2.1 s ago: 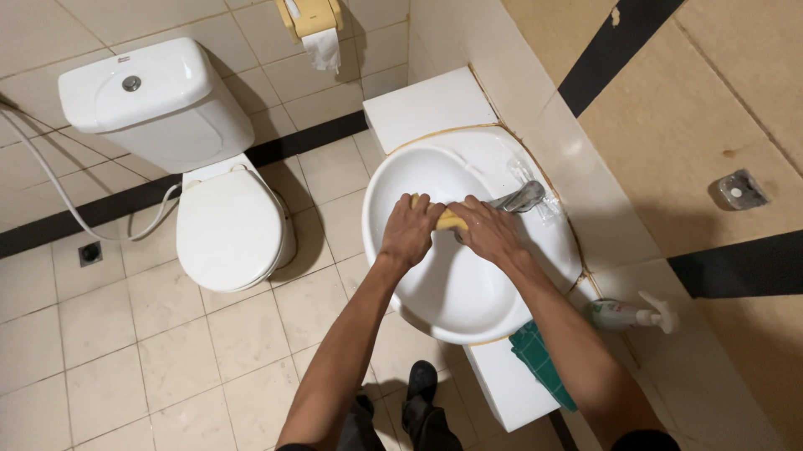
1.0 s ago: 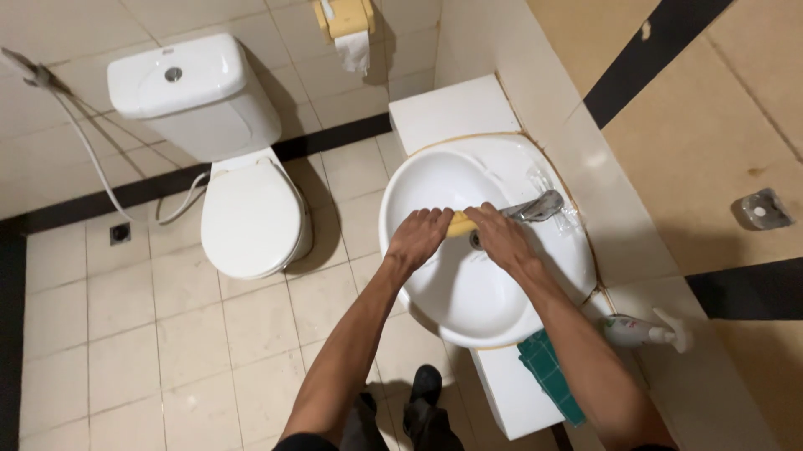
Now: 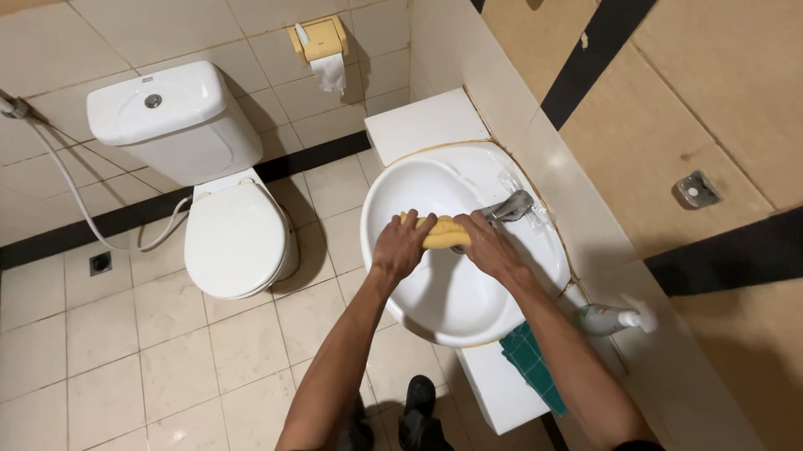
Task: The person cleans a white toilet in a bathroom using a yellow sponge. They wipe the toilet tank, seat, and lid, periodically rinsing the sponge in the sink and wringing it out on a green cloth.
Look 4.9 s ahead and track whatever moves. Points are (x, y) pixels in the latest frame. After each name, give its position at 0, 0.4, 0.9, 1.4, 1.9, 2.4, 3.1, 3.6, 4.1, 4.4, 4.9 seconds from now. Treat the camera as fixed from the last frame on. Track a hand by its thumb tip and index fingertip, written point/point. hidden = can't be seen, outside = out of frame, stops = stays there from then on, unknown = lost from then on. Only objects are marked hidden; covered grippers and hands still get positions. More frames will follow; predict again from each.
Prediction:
yellow sponge: (440, 233) (456, 250) (481, 320) (487, 336) (483, 329) stops
left hand: (424, 243)/(430, 217) (430, 255)/(451, 229) (449, 317)/(478, 293) (468, 352)/(492, 301) (475, 346)/(488, 296) (470, 346)/(485, 296) (458, 372)/(484, 299) stops
right hand: (474, 244)/(456, 222) (470, 274)/(476, 234) (483, 343)/(503, 306) (472, 353)/(511, 312) (477, 342)/(507, 307) (469, 340)/(501, 307) (469, 341)/(500, 309) (470, 342)/(499, 310) stops

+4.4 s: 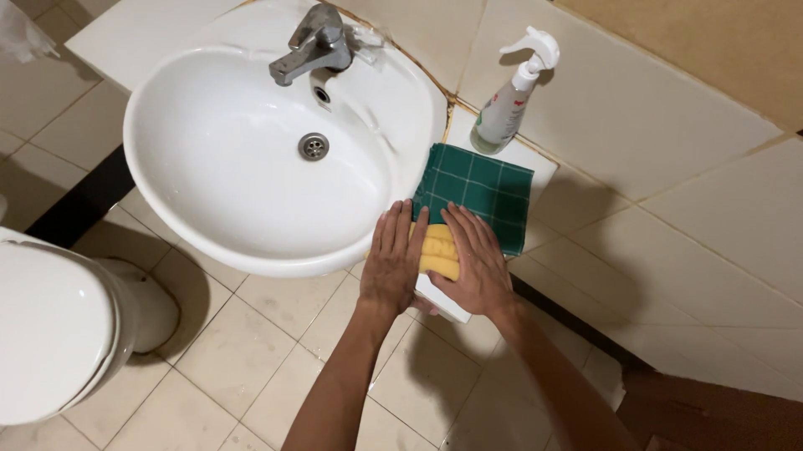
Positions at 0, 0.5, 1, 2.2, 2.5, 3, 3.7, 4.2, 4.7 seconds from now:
left hand: (431, 317)/(420, 209) (430, 320)/(418, 211) (433, 317)/(420, 208) (428, 309)/(426, 206) (428, 308)/(427, 208) (424, 305)/(425, 208) (421, 305)/(422, 208) stops

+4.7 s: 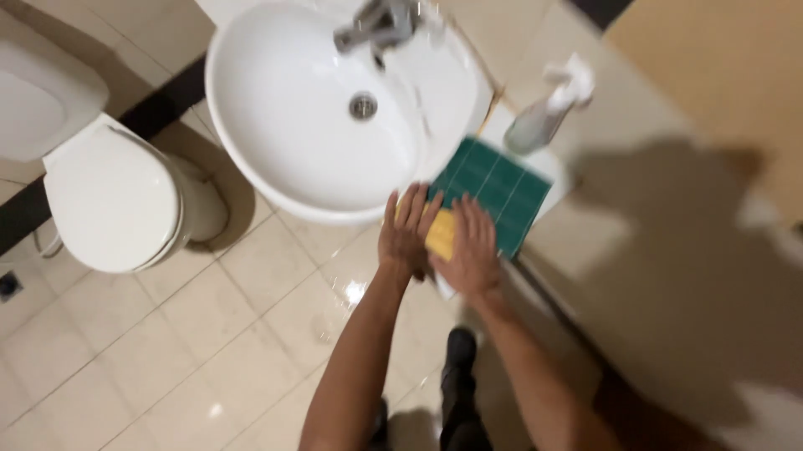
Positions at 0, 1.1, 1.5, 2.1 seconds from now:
yellow sponge: (437, 232) (464, 281) stops
white spray bottle: (543, 116) (572, 159) (579, 167) (600, 171)
left hand: (420, 277)/(438, 193) (575, 180)/(553, 130) (576, 171)/(566, 142) (620, 189)/(584, 158)
right hand: (431, 255)/(458, 200) (618, 161)/(624, 126) (631, 155)/(625, 140) (701, 183)/(684, 167)

